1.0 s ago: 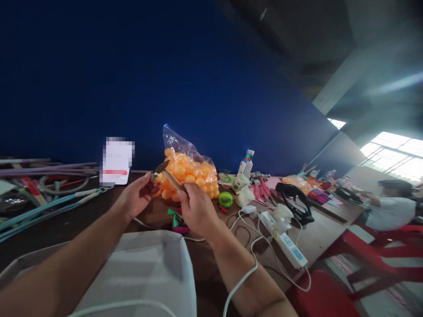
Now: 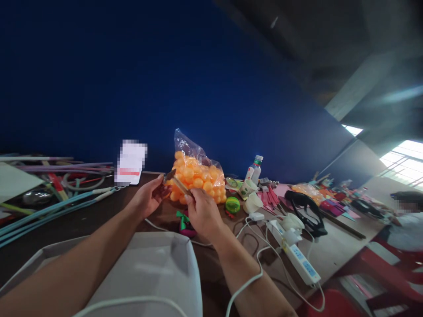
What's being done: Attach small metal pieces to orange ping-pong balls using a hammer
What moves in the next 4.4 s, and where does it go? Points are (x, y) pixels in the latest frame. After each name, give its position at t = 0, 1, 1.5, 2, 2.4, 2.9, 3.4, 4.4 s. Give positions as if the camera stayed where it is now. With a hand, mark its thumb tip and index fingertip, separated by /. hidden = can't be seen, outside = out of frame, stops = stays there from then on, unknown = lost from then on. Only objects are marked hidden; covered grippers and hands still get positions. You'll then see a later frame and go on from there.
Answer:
hammer with wooden handle: (182, 187) (183, 185) (159, 246) (154, 297) (173, 277) stops
left hand: (162, 178)/(165, 177) (161, 178)/(164, 177) (162, 178)/(164, 177) (164, 180)/(166, 178) (167, 183)/(169, 180) (168, 183)/(171, 181) stops
right hand: (189, 196)/(188, 196) (189, 196)/(187, 194) (175, 247)/(170, 242) (164, 277)/(164, 273) (199, 210)/(199, 216) (193, 217)/(191, 219) (192, 221)/(191, 222) (193, 223)/(190, 224)

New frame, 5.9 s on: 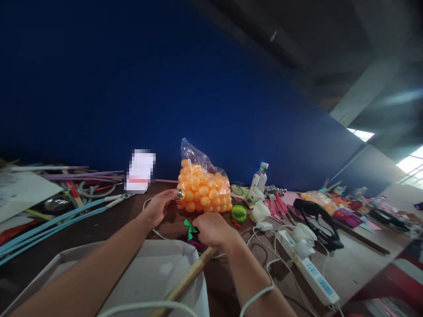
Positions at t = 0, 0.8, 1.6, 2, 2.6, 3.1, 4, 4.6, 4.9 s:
right hand: (201, 234)/(196, 233) (202, 234)/(199, 234) (201, 235)/(199, 235) (202, 233)/(199, 233) (202, 226)/(198, 228) (193, 209)/(196, 205) (202, 209)/(197, 210) (202, 208)/(202, 205) (198, 201)/(197, 198)

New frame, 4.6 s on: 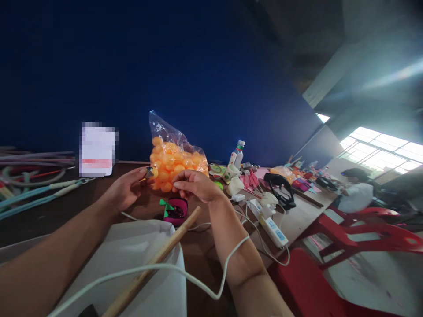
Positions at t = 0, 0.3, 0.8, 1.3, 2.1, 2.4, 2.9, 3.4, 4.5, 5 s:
orange ball with metal cap: (151, 172) (157, 174) (160, 178) stops
left hand: (147, 172)/(153, 168) (153, 174)/(158, 169) (158, 176)/(163, 173) (159, 177)/(163, 177) (159, 177)/(163, 179) (159, 177)/(164, 180) (159, 177)/(164, 181) stops
right hand: (174, 185)/(174, 183) (168, 179)/(169, 176) (165, 178)/(166, 177) (165, 177)/(167, 179) (165, 178)/(166, 180) (164, 179)/(166, 180) stops

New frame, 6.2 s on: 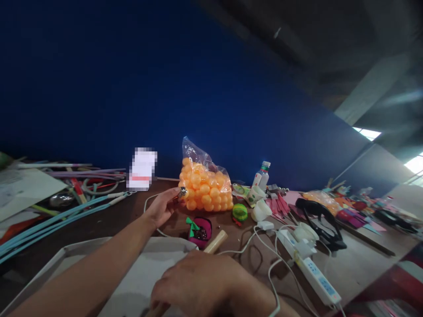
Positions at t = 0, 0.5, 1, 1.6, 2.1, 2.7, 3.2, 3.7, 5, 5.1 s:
hammer with wooden handle: (210, 247) (163, 300) (189, 203) (195, 192) (195, 193) (194, 193) (195, 191) (194, 192) (190, 195) (189, 196)
right hand: outside/(163, 311) (166, 312)/(167, 298) (191, 213)/(193, 218) (198, 200)/(200, 208) (197, 200)/(199, 208) (197, 200)/(199, 208) (198, 200)/(199, 207) (196, 200)/(198, 208) (193, 203)/(192, 207) (192, 204)/(192, 208)

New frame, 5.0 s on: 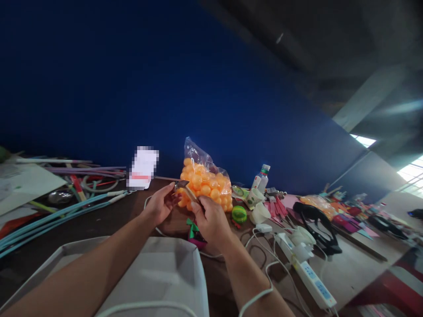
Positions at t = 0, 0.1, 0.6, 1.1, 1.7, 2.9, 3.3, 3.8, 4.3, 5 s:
hammer with wooden handle: (192, 195) (190, 197) (190, 199) (157, 302) (187, 302) stops
right hand: (194, 204)/(194, 208) (194, 205)/(194, 209) (193, 208)/(193, 212) outside/(164, 301) (200, 223)/(199, 229) (200, 232)/(198, 231) (200, 232)/(198, 231) (199, 233)/(197, 232) (199, 233)/(196, 233) (199, 220)/(195, 221)

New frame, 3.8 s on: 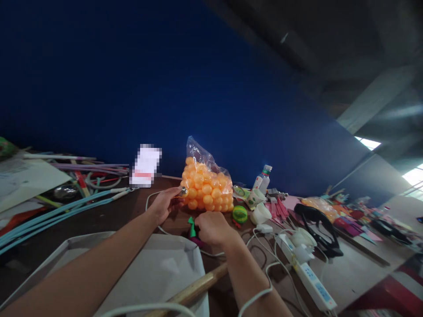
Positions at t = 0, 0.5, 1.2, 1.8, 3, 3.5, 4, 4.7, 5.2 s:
orange ball with metal cap: (184, 191) (184, 191) (184, 189) (187, 190) (191, 195) stops
left hand: (181, 189)/(182, 188) (181, 190)/(182, 189) (181, 188)/(181, 188) (185, 190)/(188, 185) (190, 195)/(193, 191) (191, 195)/(193, 192) (192, 196)/(194, 194) stops
right hand: (200, 231)/(198, 230) (200, 232)/(197, 231) (201, 218)/(196, 219) (195, 196)/(197, 196) (198, 196)/(198, 197) stops

